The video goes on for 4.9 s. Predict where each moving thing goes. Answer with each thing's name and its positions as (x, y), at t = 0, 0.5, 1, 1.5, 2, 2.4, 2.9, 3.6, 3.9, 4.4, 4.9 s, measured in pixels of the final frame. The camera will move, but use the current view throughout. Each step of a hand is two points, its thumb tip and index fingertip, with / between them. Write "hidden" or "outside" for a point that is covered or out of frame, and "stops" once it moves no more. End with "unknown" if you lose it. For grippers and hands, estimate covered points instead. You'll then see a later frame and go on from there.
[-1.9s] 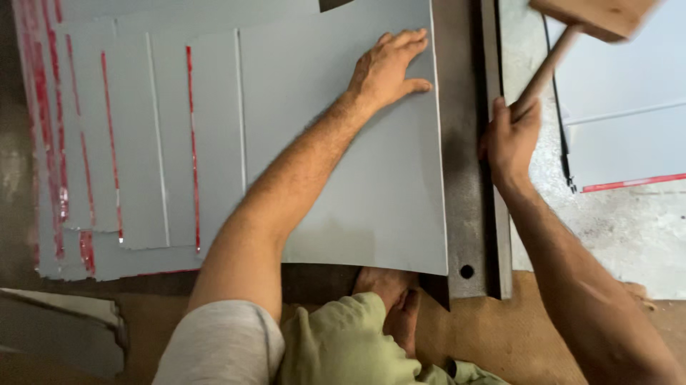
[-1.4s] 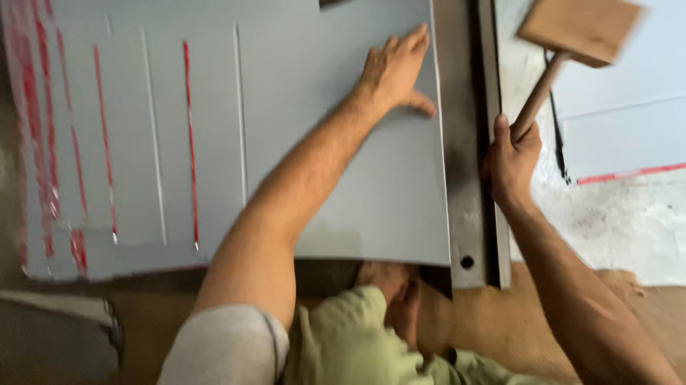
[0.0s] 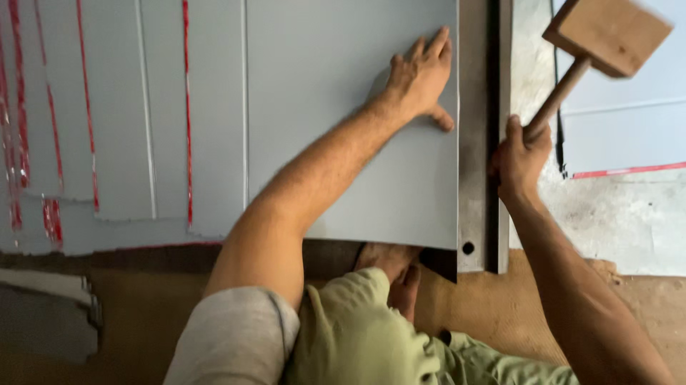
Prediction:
wooden mallet: (587, 60) (587, 121) (554, 163) (523, 218) (578, 220) (594, 227) stops
grey metal sheet with red edge: (324, 109) (324, 113) (323, 108) (321, 110) (327, 120) (326, 123) (429, 110) (402, 127) (354, 115) (350, 101) (350, 100)
left hand: (446, 134)/(443, 39) (447, 134)/(445, 41) (443, 132)/(459, 74) (438, 131)/(454, 77) (405, 216)/(394, 199) (325, 216)/(332, 222) (354, 194)/(360, 201) (234, 103)/(231, 110) (216, 120)/(206, 137) (255, 130)/(214, 119) (446, 157)/(466, 135)
right hand: (508, 124)/(513, 133) (511, 177)/(516, 190) (501, 224)/(506, 232) (492, 267)/(501, 279) (565, 269)/(583, 270) (448, 165)/(452, 181) (532, 153)/(527, 163) (527, 214)/(552, 187) (467, 236)/(485, 205) (467, 231)/(481, 204) (462, 226)/(464, 208)

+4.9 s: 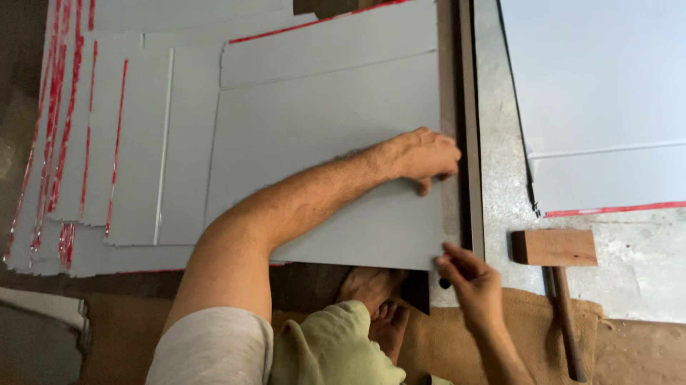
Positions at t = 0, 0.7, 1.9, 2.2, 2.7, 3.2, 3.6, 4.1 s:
wooden mallet: (557, 265) (563, 271) (543, 264) (526, 248) (495, 253) (464, 103) (467, 107) (529, 97)
grey metal sheet with red edge: (330, 144) (321, 139) (320, 144) (319, 141) (318, 138) (308, 132) (308, 130) (313, 128)
left hand: (423, 198)/(441, 179) (415, 191)/(429, 177) (416, 187)/(428, 173) (414, 189)/(426, 174) (416, 186)/(424, 136) (424, 167)/(403, 131) stops
right hand: (440, 263)/(444, 247) (558, 303)/(564, 316) (516, 311)/(502, 320) (510, 297)/(494, 302) (483, 301)/(485, 311) (461, 137)/(459, 159) (461, 156)/(465, 173) (489, 152)/(492, 161)

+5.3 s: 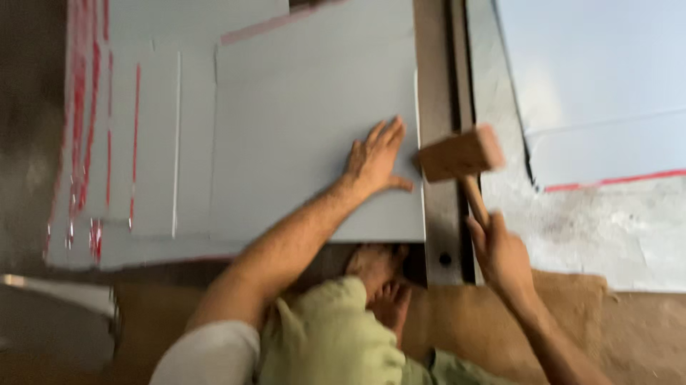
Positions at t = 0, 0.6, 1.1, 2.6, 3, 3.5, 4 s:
wooden mallet: (466, 173) (528, 179) (496, 130) (466, 227) (518, 246) (506, 205) (473, 173)
grey metal sheet with red edge: (317, 128) (320, 131) (323, 134) (320, 138) (319, 137) (320, 137) (330, 149)
left hand: (409, 196)/(401, 125) (410, 196)/(408, 121) (409, 199)/(409, 122) (410, 199)/(424, 147) (412, 199)/(425, 145) (413, 195)/(424, 119) (411, 198)/(408, 122)
right hand: (479, 222)/(489, 230) (498, 222)/(489, 230) (492, 167)/(480, 186) (457, 265)/(462, 279) (500, 285)/(489, 307) (496, 239)/(481, 264) (457, 212)/(467, 226)

